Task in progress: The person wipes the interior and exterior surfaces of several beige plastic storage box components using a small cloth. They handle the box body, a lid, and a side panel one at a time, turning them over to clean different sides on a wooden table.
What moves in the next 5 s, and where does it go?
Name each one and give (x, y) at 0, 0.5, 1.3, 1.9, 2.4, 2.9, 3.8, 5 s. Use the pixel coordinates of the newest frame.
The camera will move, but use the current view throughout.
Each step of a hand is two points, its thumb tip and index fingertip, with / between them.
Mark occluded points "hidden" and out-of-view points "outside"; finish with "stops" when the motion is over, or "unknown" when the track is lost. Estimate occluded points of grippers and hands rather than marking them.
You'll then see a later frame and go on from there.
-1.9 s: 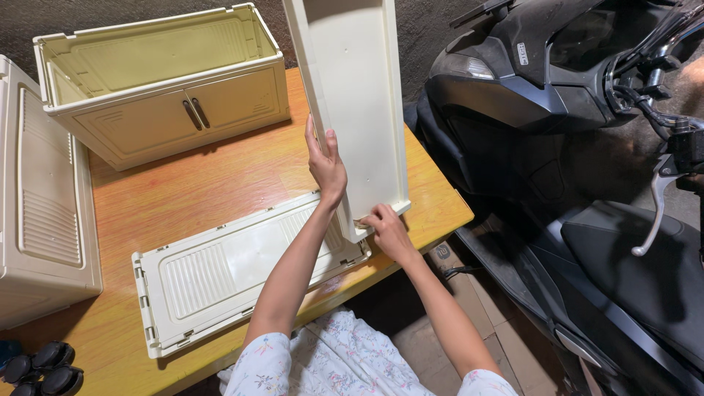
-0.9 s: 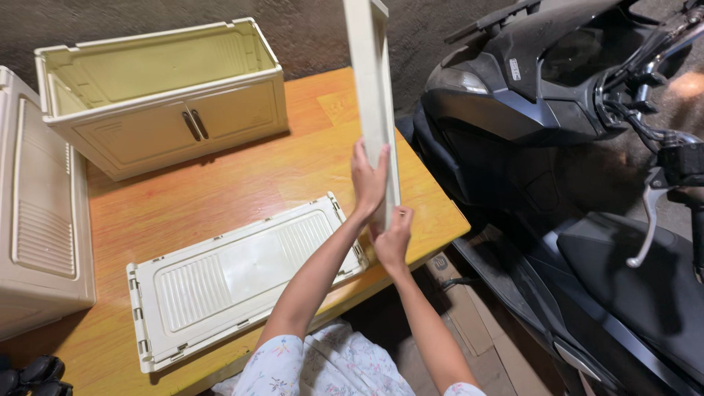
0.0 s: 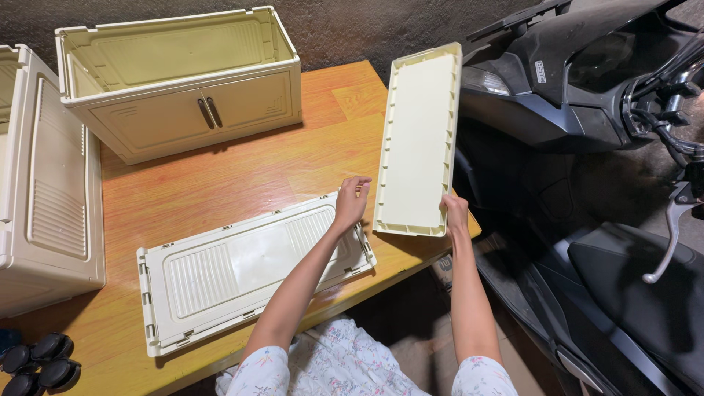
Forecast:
beige plastic box lid: (419, 141) (419, 100) (347, 110) (373, 123) (375, 131) (368, 125) (356, 118) (355, 126)
small beige cloth: hidden hidden (400, 200) (369, 166) (358, 228) (340, 238) hidden (384, 223)
left hand: (367, 184)/(369, 180) (399, 178)/(392, 159) (337, 174)/(333, 159) (335, 178)/(339, 161) (331, 176)/(340, 165) (328, 169)/(336, 160) (325, 170)/(331, 166) (329, 178)/(332, 169)
right hand: (443, 203)/(442, 207) (396, 196)/(405, 183) (404, 202)/(404, 203) (347, 186)/(339, 161) (367, 216)/(355, 207) (348, 239)/(332, 228) (350, 247)/(336, 241) (378, 223)/(383, 222)

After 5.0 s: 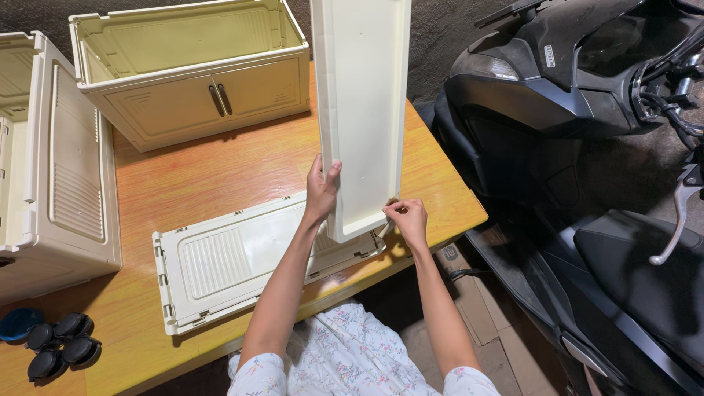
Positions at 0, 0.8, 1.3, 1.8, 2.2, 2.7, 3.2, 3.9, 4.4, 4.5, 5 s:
beige plastic box lid: (363, 110) (359, 106) (363, 104) (384, 122) (368, 114) (384, 116) (365, 98) (359, 102) (397, 117) (401, 114) (397, 111)
small beige cloth: (392, 209) (413, 215) (399, 190) (419, 107) (401, 177) (362, 167) (349, 235) (363, 220) (357, 163) (370, 139) (384, 73)
left hand: (338, 162)/(340, 154) (335, 160)/(337, 152) (333, 160)/(339, 150) (343, 170)/(352, 162) (331, 159)/(340, 153) (354, 159)/(358, 153) (350, 138)/(348, 142) (332, 141)/(340, 137) (346, 167)/(355, 154) (348, 165)/(352, 150) (364, 160)/(369, 153)
right hand: (385, 209)/(391, 208) (420, 203)/(426, 195) (397, 195)/(398, 192) (417, 117)/(420, 107) (401, 188)/(401, 179) (363, 189)/(362, 173) (374, 249)/(354, 235) (369, 231)/(361, 226) (351, 182)/(346, 155) (357, 159)/(356, 136) (381, 84)/(386, 71)

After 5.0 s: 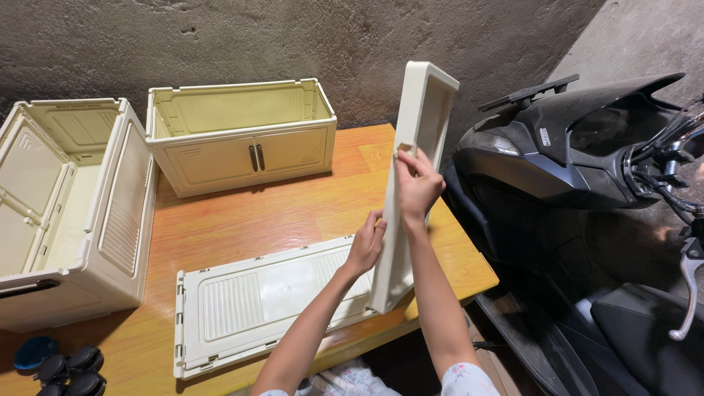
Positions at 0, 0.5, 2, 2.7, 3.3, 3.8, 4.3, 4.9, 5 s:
beige plastic box lid: (414, 181) (427, 191) (361, 224) (363, 223) (353, 218) (321, 212) (322, 238) (297, 238) (299, 227)
small beige cloth: (404, 151) (412, 156) (406, 127) (354, 166) (392, 158) (374, 217) (342, 209) (427, 198) (436, 210)
left hand: (383, 221)/(387, 215) (400, 208)/(392, 181) (329, 204)/(326, 195) (322, 202)/(323, 188) (312, 201)/(310, 188) (277, 200)/(276, 188) (343, 221)/(327, 197) (302, 220)/(291, 199) (298, 219)/(287, 200)
right hand: (401, 159)/(406, 149) (402, 164)/(405, 154) (412, 137)/(408, 113) (330, 186)/(330, 154) (386, 166)/(395, 161) (371, 224)/(379, 217) (349, 219)/(344, 199) (429, 204)/(430, 192) (437, 211)/(439, 201)

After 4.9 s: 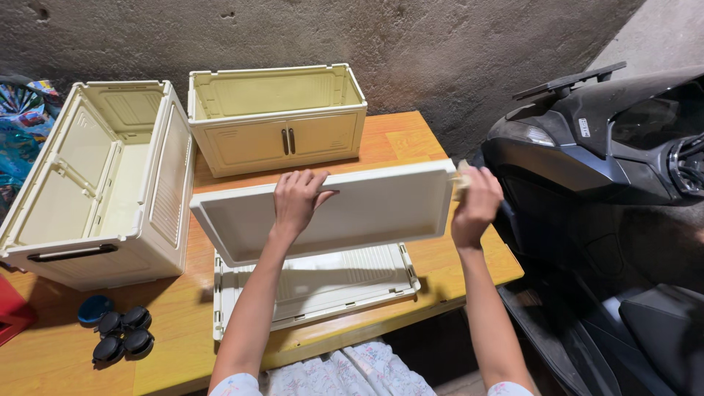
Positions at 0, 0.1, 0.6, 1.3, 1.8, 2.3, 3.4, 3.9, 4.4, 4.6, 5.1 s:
beige plastic box lid: (328, 211) (330, 202) (373, 191) (338, 189) (312, 193) (303, 173) (281, 168) (284, 187) stops
small beige cloth: (461, 178) (468, 192) (413, 240) (405, 217) (370, 242) (354, 219) (347, 203) (350, 206) (362, 261) (361, 282) (357, 295)
left hand: (334, 195)/(325, 173) (330, 193)/(321, 174) (379, 229)/(374, 219) (322, 198)/(322, 194) (307, 189)/(297, 165) (300, 220)/(310, 210) (288, 219)/(296, 215) (290, 218)/(296, 214) (332, 258)/(330, 244) (335, 275)/(332, 259) (339, 291)/(333, 287)
right hand: (462, 184)/(465, 172) (469, 193)/(472, 183) (427, 209)/(423, 211) (427, 193)/(407, 192) (377, 211)/(370, 217) (357, 198)/(355, 206) (353, 206)/(347, 207) (349, 205)/(349, 203) (357, 265)/(357, 260) (354, 285)/(354, 279) (355, 301)/(352, 291)

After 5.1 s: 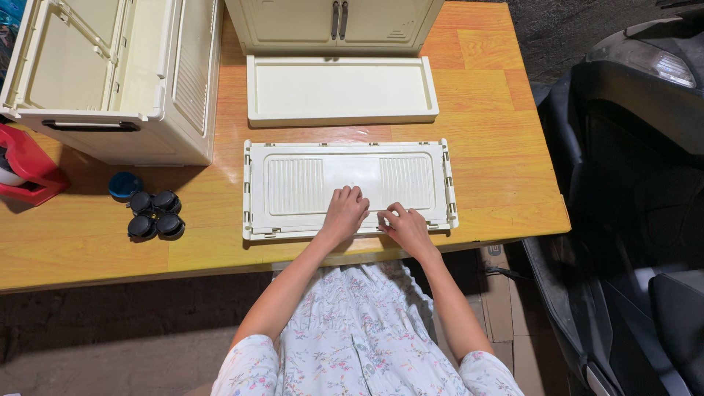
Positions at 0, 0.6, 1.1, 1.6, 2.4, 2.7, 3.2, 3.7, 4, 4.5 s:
small beige cloth: (385, 220) (387, 217) (395, 211) (462, 166) (448, 154) (431, 121) (394, 151) (406, 126) (389, 168) (429, 61)
ribbed beige side panel: (349, 187) (349, 185) (365, 159) (409, 146) (402, 143) (419, 157) (419, 145) (419, 157) (415, 153) (425, 176)
left hand: (367, 213)/(362, 208) (369, 229)/(366, 213) (384, 203)/(378, 185) (376, 135)/(375, 111) (355, 127)/(369, 128) (377, 140)/(378, 125) (370, 134)/(367, 119) (379, 135)/(378, 118) (371, 132)/(369, 115) (393, 151)/(396, 130)
right hand: (381, 226)/(381, 215) (386, 224)/(389, 211) (412, 193)/(405, 205) (477, 141)/(457, 136) (458, 145)/(459, 136) (442, 127)/(448, 101) (382, 162)/(385, 138) (394, 134)/(399, 111) (393, 161)/(399, 146) (434, 79)/(441, 48)

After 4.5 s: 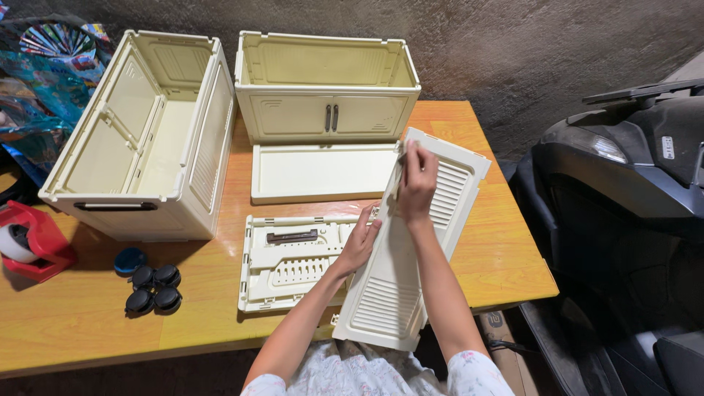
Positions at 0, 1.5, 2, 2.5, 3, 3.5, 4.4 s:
small beige cloth: (401, 150) (367, 163) (419, 170) (358, 179) (402, 192) (387, 178) hidden
ribbed beige side panel: (409, 242) (390, 252) (384, 249) (389, 246) (386, 249) (389, 248) (390, 240)
left hand: (379, 221)/(381, 204) (350, 166)/(365, 163) (340, 163)/(347, 172) (344, 161)/(350, 168) (337, 164)/(346, 175) (342, 164)/(349, 174) (342, 149)/(350, 162)
right hand: (408, 162)/(410, 140) (359, 168)/(372, 140) (422, 164)/(445, 146) (356, 202)/(355, 178) (410, 186)/(412, 174) (380, 193)/(385, 174) (366, 251)/(357, 242)

